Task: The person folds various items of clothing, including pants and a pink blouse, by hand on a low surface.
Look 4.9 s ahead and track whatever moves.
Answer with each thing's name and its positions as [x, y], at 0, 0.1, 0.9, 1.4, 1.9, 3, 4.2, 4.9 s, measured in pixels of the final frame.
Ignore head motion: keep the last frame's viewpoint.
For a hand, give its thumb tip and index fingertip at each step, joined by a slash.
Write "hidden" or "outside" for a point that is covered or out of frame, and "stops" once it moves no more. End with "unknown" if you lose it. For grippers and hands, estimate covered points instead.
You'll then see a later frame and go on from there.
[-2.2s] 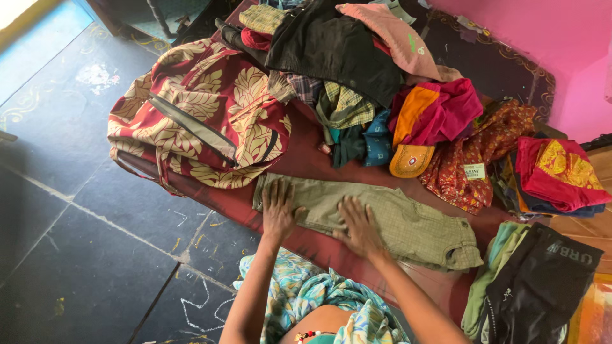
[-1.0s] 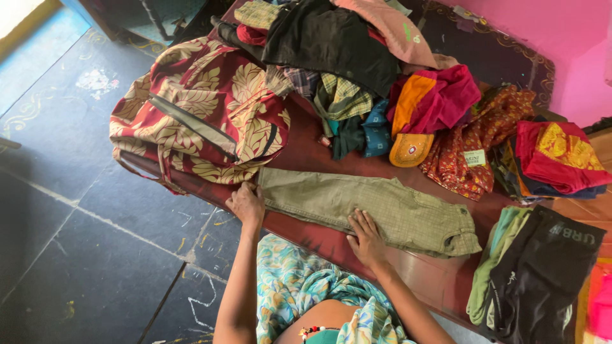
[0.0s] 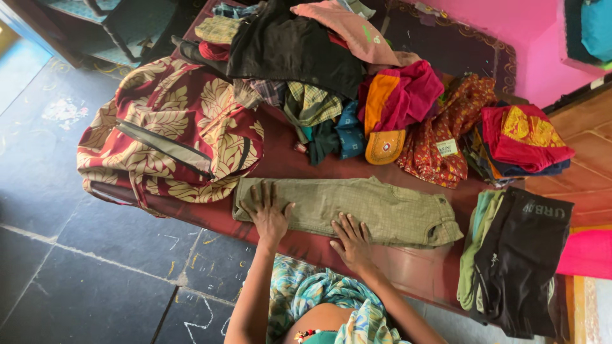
olive green pants: [350, 210] [350, 210] [348, 213] [340, 213] [338, 212] [346, 235] [362, 204] [362, 202]
left hand: [294, 203]/[274, 184] [293, 202]/[273, 183] [288, 208]/[269, 188] [378, 218]/[378, 192] [372, 216]/[368, 189] [276, 200]/[276, 187] [253, 187]/[246, 187] [248, 193]/[244, 185]
right hand: [332, 243]/[334, 222] [332, 242]/[334, 221] [389, 226]/[409, 211] [389, 211]/[406, 197] [407, 210]/[423, 197] [420, 247]/[425, 230] [361, 235]/[364, 232] [367, 234]/[369, 234]

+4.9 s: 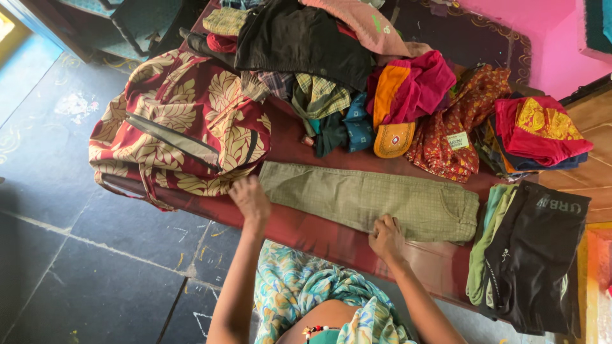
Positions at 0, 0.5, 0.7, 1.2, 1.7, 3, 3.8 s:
olive green pants: [370, 201] [371, 207] [371, 210] [372, 210] [369, 209] [358, 215] [362, 213]
left hand: [257, 190]/[253, 181] [301, 201]/[291, 174] [290, 197]/[285, 173] [302, 211]/[282, 174] [302, 211]/[282, 173] [380, 228]/[376, 200] [308, 187]/[285, 166]
right hand: [375, 233]/[377, 233] [333, 205]/[326, 195] [295, 203]/[292, 183] [330, 208]/[339, 187] [373, 211]/[386, 193] [385, 220]/[398, 203] [427, 215]/[451, 206]

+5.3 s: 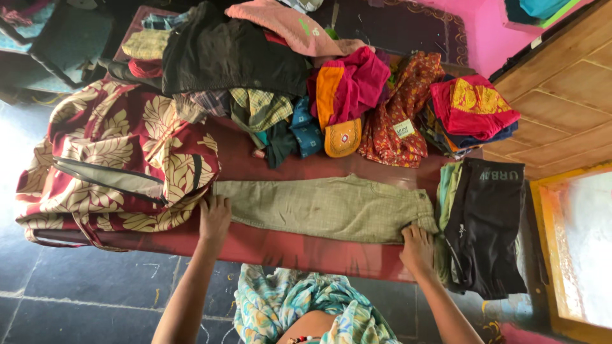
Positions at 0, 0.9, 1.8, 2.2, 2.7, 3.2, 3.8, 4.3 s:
olive green pants: [323, 208] [320, 214] [322, 214] [326, 211] [326, 213] [348, 212] [355, 211] [333, 199]
left hand: [225, 215]/[224, 204] [291, 206]/[275, 184] [253, 211]/[234, 195] [227, 213]/[208, 205] [222, 217]/[202, 226] [276, 200]/[266, 196] [369, 258]/[372, 248] [306, 213]/[303, 201]
right hand: [408, 249]/[405, 235] [355, 211]/[372, 194] [382, 202]/[404, 188] [312, 222]/[320, 196] [309, 225]/[316, 199] [321, 200]/[321, 196] [348, 199]/[348, 194] [370, 191]/[370, 186]

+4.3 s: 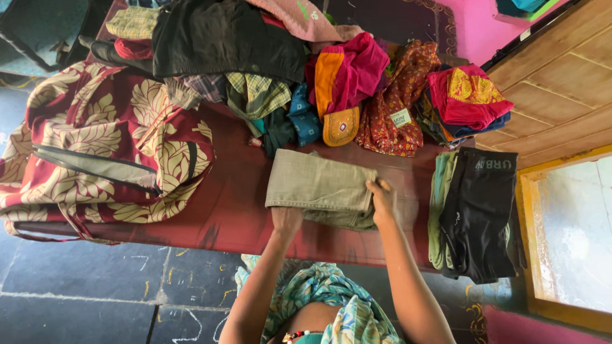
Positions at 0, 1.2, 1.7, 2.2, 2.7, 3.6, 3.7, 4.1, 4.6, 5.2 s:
olive green pants: [330, 189] [338, 199] [334, 197] [334, 199] [332, 200] [374, 216] stops
left hand: [302, 204]/[299, 192] [325, 233]/[315, 229] [325, 194]/[308, 169] [318, 192]/[300, 167] [313, 190]/[293, 168] [347, 260]/[347, 260] [337, 222]/[333, 220] [338, 237]/[328, 224] [387, 220]/[393, 198] [401, 204]/[392, 176]
right hand: [367, 181]/[367, 176] [378, 212]/[404, 198] [354, 200]/[372, 183] [357, 203]/[371, 186] [358, 204]/[371, 187] [401, 214]/[421, 212] [390, 226]/[410, 225] [384, 232]/[404, 217] [358, 236]/[374, 221] [360, 236]/[380, 218]

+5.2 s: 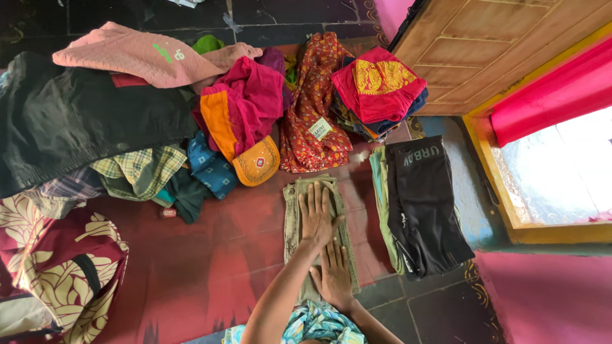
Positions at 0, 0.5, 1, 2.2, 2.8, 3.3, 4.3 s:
olive green pants: [319, 239] [315, 240] [315, 240] [397, 194] [427, 207] [424, 210] [420, 204]
left hand: [344, 214]/[326, 188] [341, 195]/[331, 168] [324, 194]/[315, 174] [373, 130]/[354, 123] [407, 148]/[401, 140] [444, 149]/[428, 137] [431, 138]/[421, 134]
right hand: [311, 267]/[325, 240] [323, 251]/[340, 228] [330, 254]/[346, 231] [433, 229]/[439, 215] [454, 241]/[472, 231] [413, 229]/[440, 204] [405, 225]/[430, 204]

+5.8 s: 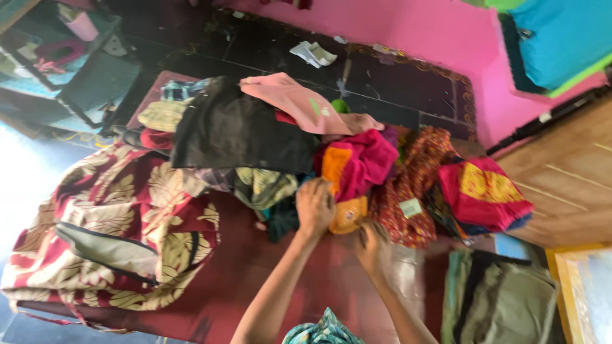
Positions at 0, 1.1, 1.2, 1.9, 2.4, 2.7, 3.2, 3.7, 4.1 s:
black shorts with red patch: [241, 132] [241, 127] [238, 131] [282, 238] [316, 297] [333, 237] [326, 241] [325, 241] [324, 248]
left hand: [331, 193]/[331, 182] [218, 158]/[214, 147] [218, 165]/[213, 152] [227, 287]/[221, 277] [200, 328]/[190, 314] [250, 214]/[240, 204] [241, 301]/[254, 291] [328, 288]/[323, 261] [294, 277]/[278, 255]
right hand: [360, 232]/[360, 223] [263, 173]/[279, 149] [265, 172]/[281, 149] [335, 245]/[327, 231] [415, 311]/[406, 294] [447, 260]/[450, 253] [398, 324]/[391, 310] [326, 288]/[336, 263] [357, 290]/[370, 268]

